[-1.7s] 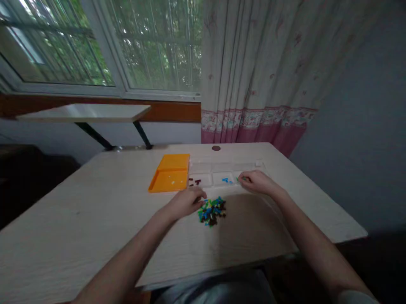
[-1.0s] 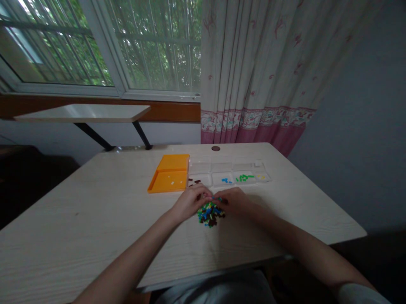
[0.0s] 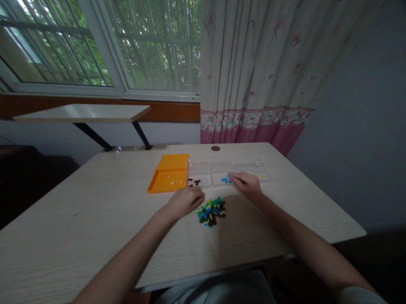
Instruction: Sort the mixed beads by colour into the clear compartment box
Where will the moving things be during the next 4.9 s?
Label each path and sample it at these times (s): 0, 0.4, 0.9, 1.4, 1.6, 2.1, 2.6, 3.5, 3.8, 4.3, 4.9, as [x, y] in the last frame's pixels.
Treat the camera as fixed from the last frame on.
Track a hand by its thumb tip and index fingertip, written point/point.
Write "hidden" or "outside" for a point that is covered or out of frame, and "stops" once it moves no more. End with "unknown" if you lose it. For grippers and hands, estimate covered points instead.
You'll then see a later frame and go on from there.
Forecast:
blue bead: [228, 176] [231, 172] [219, 175] stops
light green bead: hidden hidden hidden [212, 193] [212, 193] [224, 185] [249, 172] hidden hidden hidden hidden
white bead: hidden hidden hidden hidden hidden hidden hidden [212, 191] [213, 192] [213, 194] [200, 183]
left hand: [203, 200]/[203, 202] [201, 201]/[203, 203] [210, 194]/[208, 194] [214, 196]/[210, 195] [214, 197]/[211, 196] [203, 198]/[210, 199] [204, 198]/[207, 199] [213, 191]/[210, 195] [213, 194]/[211, 196] [213, 196]/[211, 197] [200, 185]/[201, 185]
right hand: [231, 179]/[227, 177] [234, 175]/[230, 173] [221, 188]/[218, 187] [215, 196]/[213, 195] [215, 198]/[214, 197] [226, 185]/[224, 187] [250, 172]/[249, 172] [215, 195]/[213, 193] [215, 195]/[213, 194] [216, 196]/[214, 194] [222, 198]/[216, 197]

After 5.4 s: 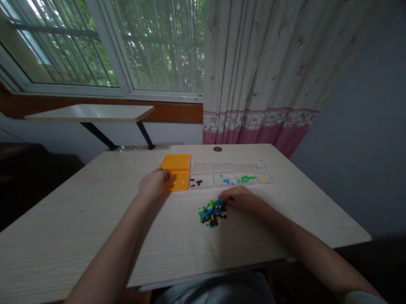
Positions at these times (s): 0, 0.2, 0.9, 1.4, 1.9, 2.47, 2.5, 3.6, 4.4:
blue bead: hidden hidden [214, 199] [213, 196] [227, 182] [230, 179] [230, 179] hidden hidden
green bead: hidden hidden hidden hidden hidden hidden hidden [213, 200] [224, 187]
left hand: [170, 177]/[169, 178] [169, 180]/[169, 181] [211, 201]/[213, 202] [211, 199]/[212, 199] [194, 207]/[198, 208] [192, 210]/[196, 212] [192, 209]/[196, 211] [208, 201]/[210, 202] [203, 209]/[201, 208]
right hand: [224, 199]/[220, 200] [224, 200]/[221, 200] [218, 201]/[216, 199] [217, 200]/[214, 196] [230, 184]/[227, 183] [233, 180]/[230, 179] [232, 180]/[230, 179] [216, 202]/[213, 201] [226, 189]/[223, 188]

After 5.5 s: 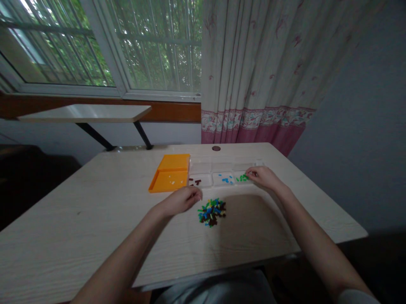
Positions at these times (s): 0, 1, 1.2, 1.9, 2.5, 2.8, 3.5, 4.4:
white bead: hidden [210, 194] [211, 196] [213, 195] [206, 186] [205, 186] [169, 178] hidden
left hand: [201, 198]/[199, 202] [211, 194]/[208, 200] [212, 195]/[209, 200] [212, 197]/[213, 196] [203, 188]/[205, 187] [202, 188]/[204, 186] [168, 180]/[167, 181] [198, 189]/[199, 190]
right hand: [248, 175]/[247, 175] [214, 199]/[211, 194] [215, 199]/[212, 198] [216, 198]/[214, 196] [226, 196]/[222, 196] [222, 199]/[217, 201] [224, 199]/[220, 199] [224, 196]/[221, 197]

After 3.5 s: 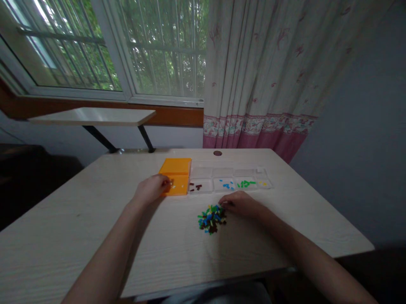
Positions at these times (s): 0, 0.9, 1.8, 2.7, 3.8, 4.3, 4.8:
green bead: hidden hidden [213, 202] [220, 193] [237, 183] hidden hidden
left hand: [169, 184]/[168, 185] [199, 194]/[200, 195] [210, 205]/[211, 204] [207, 205]/[209, 207] [208, 206]/[212, 206] [209, 207]/[210, 209] [212, 199]/[212, 203]
right hand: [224, 205]/[220, 206] [225, 202]/[222, 203] [217, 203]/[214, 204] [223, 194]/[220, 195] [239, 185]/[236, 186] [225, 204]/[221, 206] [217, 202]/[215, 201]

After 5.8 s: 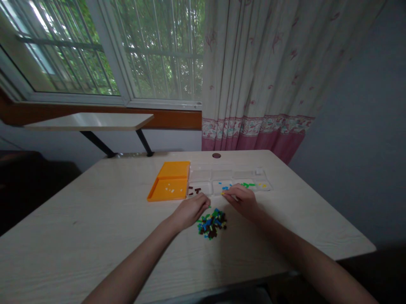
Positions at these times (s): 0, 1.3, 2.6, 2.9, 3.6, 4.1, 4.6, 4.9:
green bead: hidden [210, 201] [226, 191] [228, 190] [241, 180] hidden hidden hidden
right hand: [226, 195]/[223, 196] [221, 204]/[217, 201] [230, 192]/[227, 191] [231, 192]/[228, 191] [243, 182]/[239, 181] [224, 204]/[221, 206] [216, 209]/[214, 204] [216, 209]/[213, 207]

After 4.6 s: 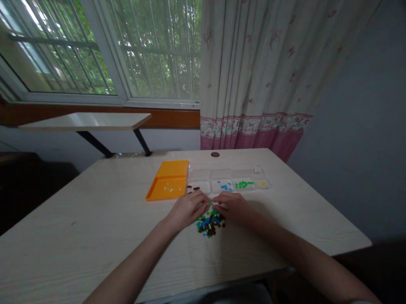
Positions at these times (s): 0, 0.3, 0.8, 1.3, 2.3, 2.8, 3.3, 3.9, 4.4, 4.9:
green bead: [211, 203] [212, 204] [221, 194] [228, 188] [229, 186] hidden hidden hidden hidden hidden
light green bead: hidden hidden hidden hidden hidden [211, 203] [223, 193] [231, 183] [247, 178] hidden
left hand: [207, 204]/[207, 204] [209, 205]/[210, 206] [200, 212]/[201, 217] [200, 208]/[200, 212] [203, 205]/[204, 206] [208, 206]/[209, 207] [195, 217]/[195, 220] [191, 218]/[194, 221] [197, 204]/[199, 206] [204, 203]/[208, 204]
right hand: [215, 207]/[213, 203] [215, 207]/[212, 205] [223, 196]/[221, 194] [229, 192]/[227, 190] [232, 188]/[229, 188] [215, 208]/[213, 207] [225, 195]/[222, 196] [234, 185]/[231, 185] [250, 180]/[247, 181] [216, 206]/[214, 202]

